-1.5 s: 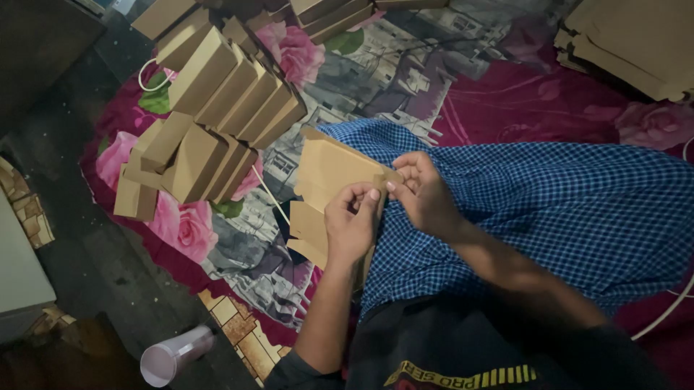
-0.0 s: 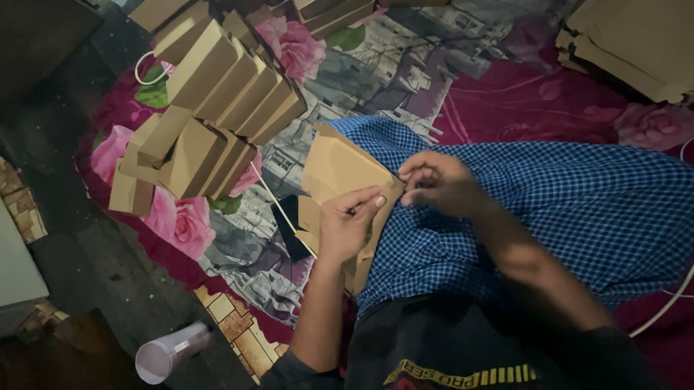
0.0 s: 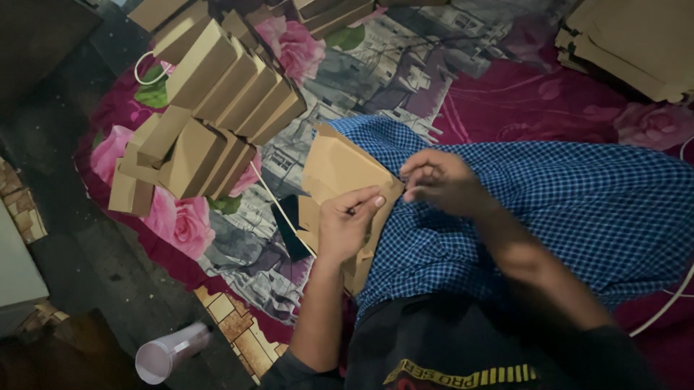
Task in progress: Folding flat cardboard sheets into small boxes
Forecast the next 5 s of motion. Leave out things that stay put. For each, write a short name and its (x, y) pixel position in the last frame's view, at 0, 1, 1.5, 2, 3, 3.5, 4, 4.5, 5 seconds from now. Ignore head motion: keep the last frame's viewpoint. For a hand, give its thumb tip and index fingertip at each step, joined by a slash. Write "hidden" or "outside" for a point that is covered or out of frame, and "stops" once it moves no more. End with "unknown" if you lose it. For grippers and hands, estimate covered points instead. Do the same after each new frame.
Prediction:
brown cardboard box blank: (342, 184) (369, 148) (319, 173) (323, 159) (356, 114) (358, 115) (364, 115) (376, 115) (376, 113)
left hand: (384, 199)/(380, 188) (402, 230)/(405, 223) (397, 179)/(384, 143) (376, 180)/(344, 155) (383, 180)/(386, 177) (388, 185)/(389, 183) (396, 188)/(397, 185) (398, 191)/(397, 189) (395, 186)/(396, 182)
right hand: (403, 195)/(404, 165) (436, 152)/(440, 121) (417, 186)/(411, 159) (418, 178)/(410, 162) (408, 188)/(422, 184) (408, 187)/(421, 186) (413, 190)/(421, 182) (410, 200)/(426, 188) (409, 201)/(419, 188)

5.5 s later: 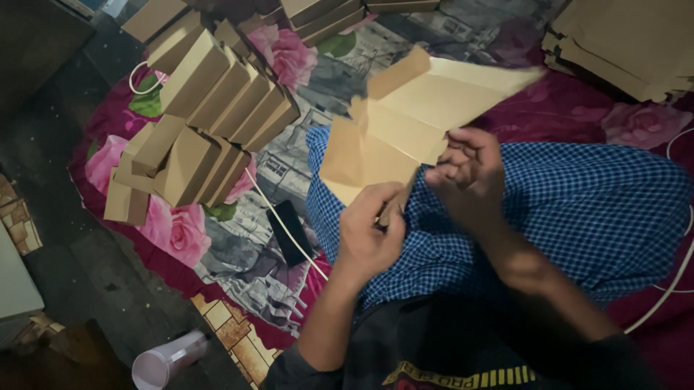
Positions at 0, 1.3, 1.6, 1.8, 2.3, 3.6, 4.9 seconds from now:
brown cardboard box blank: (403, 128) (356, 176) (359, 178) (359, 177) (360, 175) (475, 171) (473, 81)
left hand: (394, 204)/(403, 182) (401, 186)/(394, 195) (407, 191)/(400, 202) (403, 190)/(394, 184) (403, 193)/(387, 174) (456, 221)/(451, 224) (468, 60)/(473, 75)
right hand: (424, 175)/(456, 133) (418, 187)/(432, 162) (417, 182)/(435, 171) (421, 179)/(436, 174) (420, 184)/(435, 172) (569, 152)/(491, 125) (488, 107)/(506, 72)

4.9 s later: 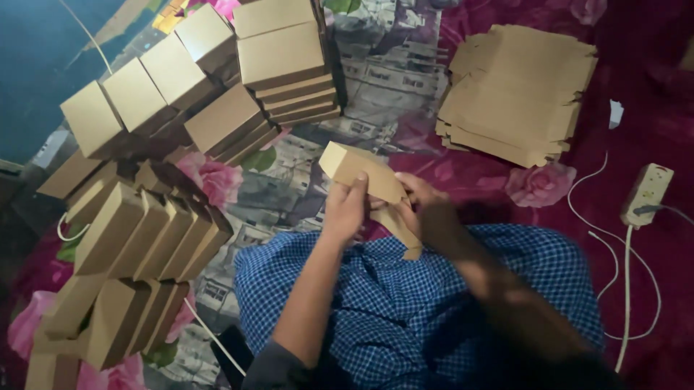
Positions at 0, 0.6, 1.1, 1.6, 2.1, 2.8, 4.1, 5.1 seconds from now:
brown cardboard box blank: (371, 184) (360, 188) (351, 184) (367, 182) (370, 175) (367, 189) (368, 194) (334, 192)
left hand: (358, 171)/(371, 178) (350, 177)/(359, 172) (361, 192)/(363, 185) (370, 201)/(366, 196) (377, 201)/(370, 204) (379, 208)/(378, 204) (377, 200)/(371, 201) (324, 175)/(329, 175)
right hand: (393, 202)/(397, 172) (387, 200)/(391, 185) (383, 204)/(382, 183) (383, 211)/(396, 201) (390, 204)/(401, 200) (396, 208)/(405, 199) (372, 251)/(382, 190) (373, 236)/(376, 205)

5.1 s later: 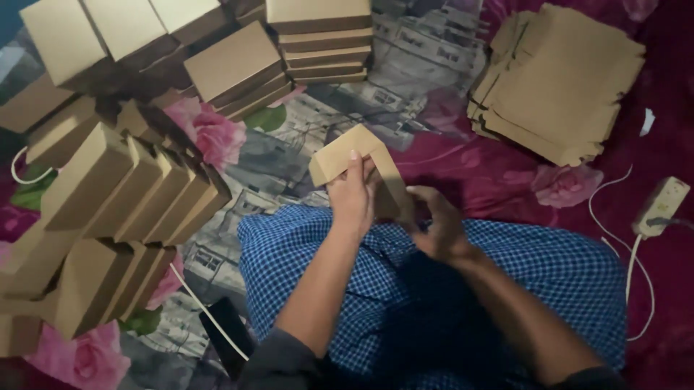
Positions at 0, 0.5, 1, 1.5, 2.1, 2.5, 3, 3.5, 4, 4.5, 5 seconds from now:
brown cardboard box blank: (363, 168) (380, 165) (384, 163) (385, 150) (365, 146) (373, 136) (373, 143) (394, 152) (393, 137) (379, 180) (360, 172)
left hand: (357, 147)/(360, 147) (402, 180)/(393, 168) (397, 181)/(391, 178) (402, 189)/(398, 184) (410, 186)/(402, 178) (415, 185)/(407, 176) (414, 185)/(404, 167) (402, 194)/(402, 183) (401, 176)/(395, 171) (416, 191)/(411, 177) (421, 188)/(416, 181)
right hand: (398, 220)/(407, 187) (421, 192)/(422, 180) (417, 212)/(412, 189) (411, 214)/(415, 198) (418, 204)/(421, 192) (422, 197)/(422, 192) (428, 189)/(423, 187) (421, 193)/(422, 190) (425, 197)/(441, 162) (408, 204)/(436, 158) (426, 185)/(417, 166)

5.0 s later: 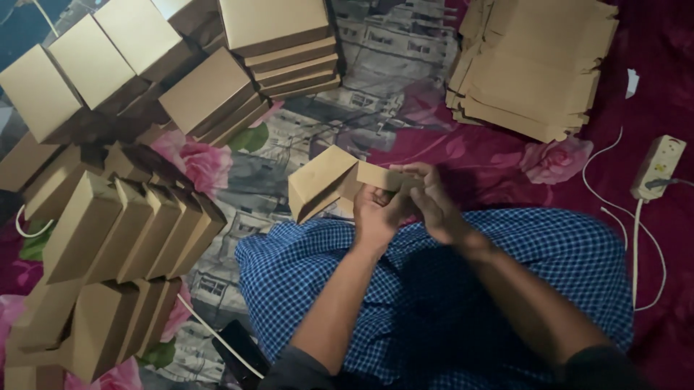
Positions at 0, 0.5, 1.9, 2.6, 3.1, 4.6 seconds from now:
brown cardboard box blank: (345, 182) (349, 183) (355, 173) (358, 175) (359, 168) (401, 167)
left hand: (409, 188)/(402, 182) (398, 190)/(395, 184) (402, 191)/(392, 161) (396, 192)/(388, 198) (404, 189)/(393, 190) (414, 194)/(410, 179)
right hand: (411, 186)/(400, 168) (406, 190)/(408, 181) (416, 182)/(415, 179) (412, 186)/(415, 181) (411, 193)/(398, 174) (430, 186)/(429, 168)

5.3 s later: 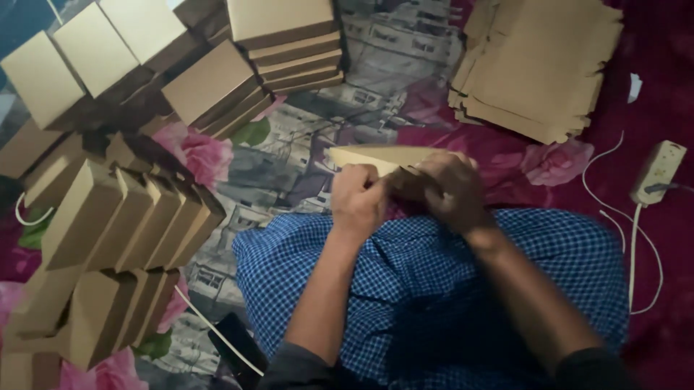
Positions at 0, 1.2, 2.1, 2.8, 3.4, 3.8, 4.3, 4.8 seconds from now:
brown cardboard box blank: (396, 166) (402, 165) (358, 163) (373, 177) (391, 173) (398, 179) (374, 150) (405, 132)
left hand: (388, 176)/(383, 186) (403, 177)/(393, 174) (404, 175)/(395, 183) (404, 190)/(405, 190) (406, 193)/(406, 190) (398, 189)/(396, 184) (417, 206)/(426, 205) (370, 186)/(378, 171)
right hand: (421, 183)/(415, 167) (416, 175)/(416, 172) (413, 178)/(416, 176) (423, 185)/(426, 184) (419, 195)/(426, 184) (422, 187)/(434, 182) (432, 185)/(434, 143) (454, 147)/(469, 135)

